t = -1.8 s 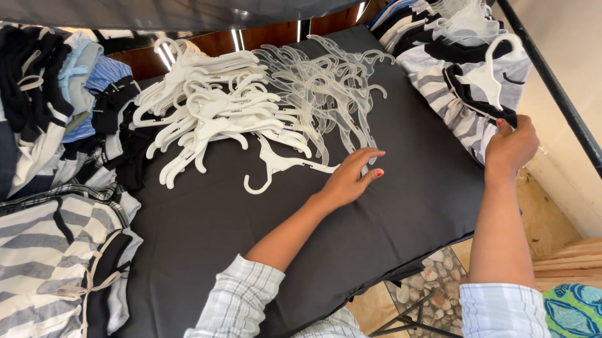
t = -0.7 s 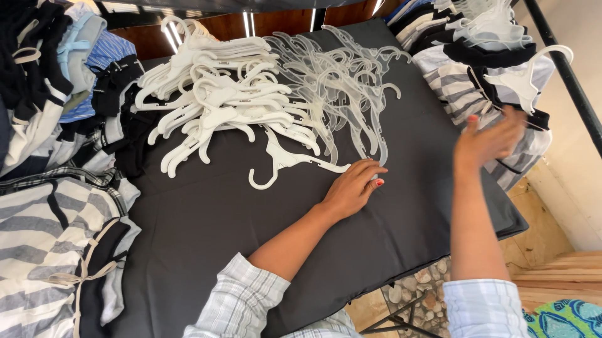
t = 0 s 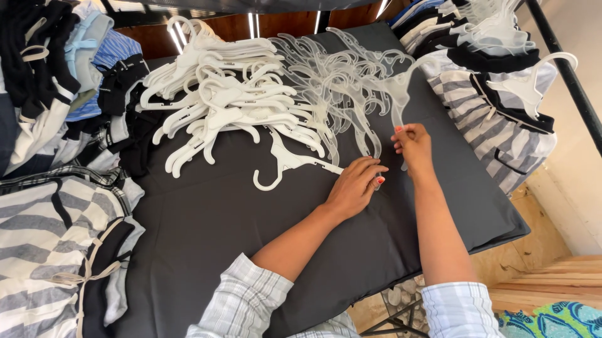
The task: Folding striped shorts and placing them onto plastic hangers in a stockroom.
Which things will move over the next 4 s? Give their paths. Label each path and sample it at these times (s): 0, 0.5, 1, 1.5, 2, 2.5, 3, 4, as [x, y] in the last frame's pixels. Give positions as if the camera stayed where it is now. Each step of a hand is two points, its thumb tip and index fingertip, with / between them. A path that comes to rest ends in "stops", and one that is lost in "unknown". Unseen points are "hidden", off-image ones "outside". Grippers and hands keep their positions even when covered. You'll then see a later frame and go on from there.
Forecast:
grey striped shorts on white hanger: [497, 134] [497, 134] [497, 134] [497, 134] [497, 134] [499, 120] [488, 88] [485, 82]
clear plastic hanger: [397, 89] [514, 98] [590, 138] [594, 127] [594, 131] [595, 106] [585, 47] [532, 65]
right hand: [399, 126]/[402, 128] [473, 148]/[478, 138] [517, 190]/[527, 175] [527, 179]/[537, 164] [527, 187]/[537, 171] [533, 158]/[539, 144] [539, 110]/[542, 87] [512, 121]/[509, 104]

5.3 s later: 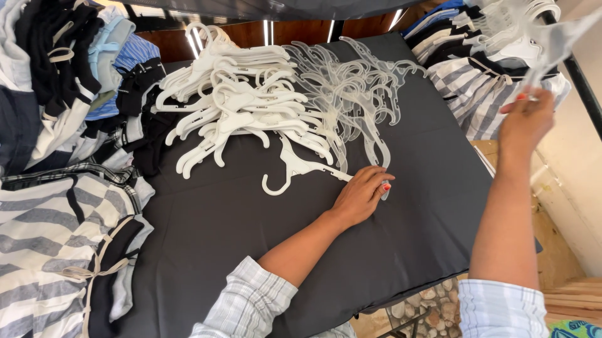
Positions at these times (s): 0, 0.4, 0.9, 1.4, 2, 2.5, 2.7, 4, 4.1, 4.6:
clear plastic hanger: [557, 41] [404, 90] [383, 101] stops
grey striped drawstring shorts: [58, 253] [58, 253] [58, 253] [58, 253] [58, 253] [28, 305] [20, 300] [234, 251] [246, 244] [250, 237]
left hand: [385, 186]/[393, 179] [388, 185]/[392, 176] [390, 187]/[394, 178] [340, 213]/[319, 223] [140, 208]/[151, 202] [115, 228]/[122, 215] [137, 198]/[133, 184] [249, 244]/[242, 191] [259, 250]/[253, 201] [219, 244]/[217, 212]
right hand: [523, 99]/[523, 92] [407, 127]/[407, 123] [404, 129]/[406, 126] [406, 127]/[410, 143] [306, 152]/[312, 156] [237, 253]/[233, 235] [224, 285]/[207, 218] [264, 204]/[269, 161] [256, 226]/[257, 187] [325, 212]/[320, 185]

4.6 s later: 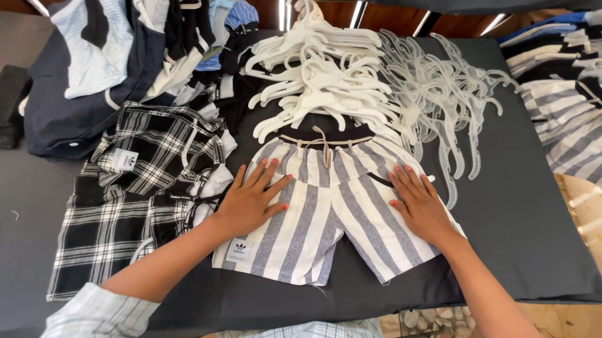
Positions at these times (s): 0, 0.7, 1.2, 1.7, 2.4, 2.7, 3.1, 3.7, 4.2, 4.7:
grey striped drawstring shorts: [331, 207] [332, 202] [335, 209] [334, 203] [333, 201] [339, 204] [330, 212] [294, 216] [295, 214] [295, 209]
left hand: [286, 207]/[289, 177] [284, 256]/[288, 216] [329, 192]/[324, 155] [323, 217]/[317, 184] [301, 257]/[307, 221] [306, 261]/[313, 224] [279, 173]/[293, 172] [274, 181]/[279, 168] [291, 190]/[298, 174] [281, 180]/[295, 168]
right hand: [389, 203]/[389, 176] [401, 218]/[413, 190] [323, 184]/[325, 156] [359, 201]/[370, 170] [439, 228]/[455, 211] [473, 215]/[476, 211] [401, 190]/[410, 168] [308, 186]/[319, 152] [293, 205]/[304, 167] [284, 312]/[257, 291]

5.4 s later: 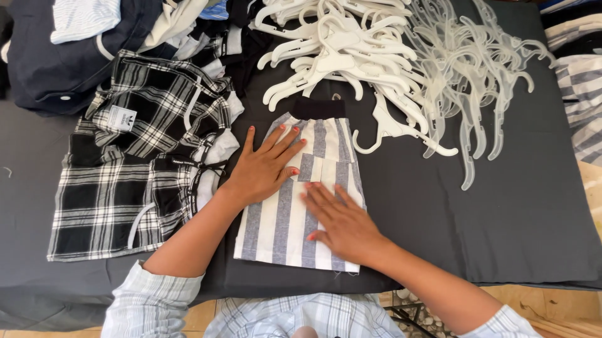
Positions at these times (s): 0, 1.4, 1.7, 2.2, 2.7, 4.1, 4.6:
grey striped drawstring shorts: [301, 188] [299, 189] [301, 197] [388, 168] [342, 182] [340, 182] [339, 176]
left hand: [299, 170]/[305, 142] [346, 159]/[363, 138] [352, 132]/[330, 129] [346, 67]/[344, 97] [346, 177]/[344, 130] [347, 195]/[333, 139] [338, 241]/[327, 181]
right hand: [305, 241]/[301, 196] [336, 233]/[355, 215] [352, 236]/[355, 225] [370, 274]/[371, 251] [337, 154]/[348, 119] [324, 159]/[333, 124] [328, 168]/[337, 136]

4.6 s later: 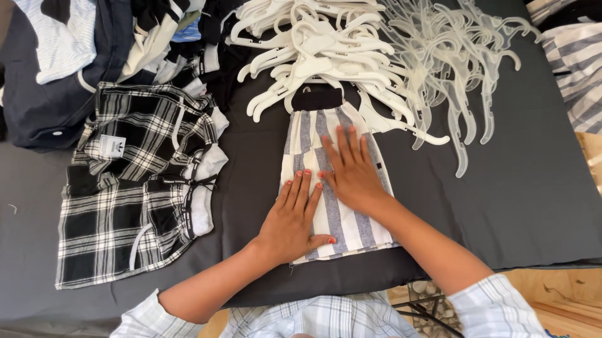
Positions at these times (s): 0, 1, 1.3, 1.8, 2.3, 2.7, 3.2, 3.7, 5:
grey striped drawstring shorts: [331, 178] [334, 177] [331, 177] [333, 182] [321, 184] [329, 193] [335, 189] [331, 195] [329, 191]
left hand: [336, 243]/[319, 185] [333, 238]/[320, 187] [337, 217]/[329, 180] [294, 188]/[297, 164] [274, 176]/[280, 145] [224, 180]/[215, 155] [321, 184]/[323, 150] [312, 263]/[318, 222] [322, 241]/[315, 200]
right hand: [319, 172]/[324, 139] [371, 196]/[386, 174] [357, 202]/[360, 193] [369, 192]/[378, 172] [389, 189]/[375, 174] [446, 182]/[447, 158] [353, 175]/[351, 142] [339, 238]/[344, 196] [345, 218]/[352, 179]

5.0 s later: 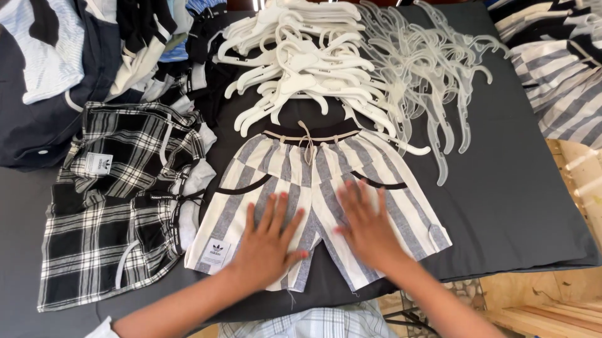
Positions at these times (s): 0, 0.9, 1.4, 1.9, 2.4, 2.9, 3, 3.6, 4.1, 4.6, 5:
clear plastic hanger: hidden hidden hidden hidden [399, 87] [399, 87] [399, 87] [417, 78] [455, 44] [463, 44] [461, 42]
left hand: [311, 252]/[302, 211] [297, 196]/[299, 163] [305, 245]/[305, 207] [271, 151]/[271, 133] [272, 147]/[282, 128] [268, 161]/[272, 160] [268, 161]/[272, 162] [265, 161]/[268, 162] [258, 159]/[268, 160] [267, 154]/[272, 127] [278, 162]/[279, 148]
right hand: [332, 228]/[338, 189] [324, 188]/[323, 153] [330, 232]/[331, 196] [361, 207]/[367, 178] [360, 203]/[362, 176] [398, 118]/[409, 103] [398, 102]/[420, 85] [414, 105]/[426, 100] [443, 81]/[451, 81] [457, 68]/[450, 76] [451, 66]/[463, 70]

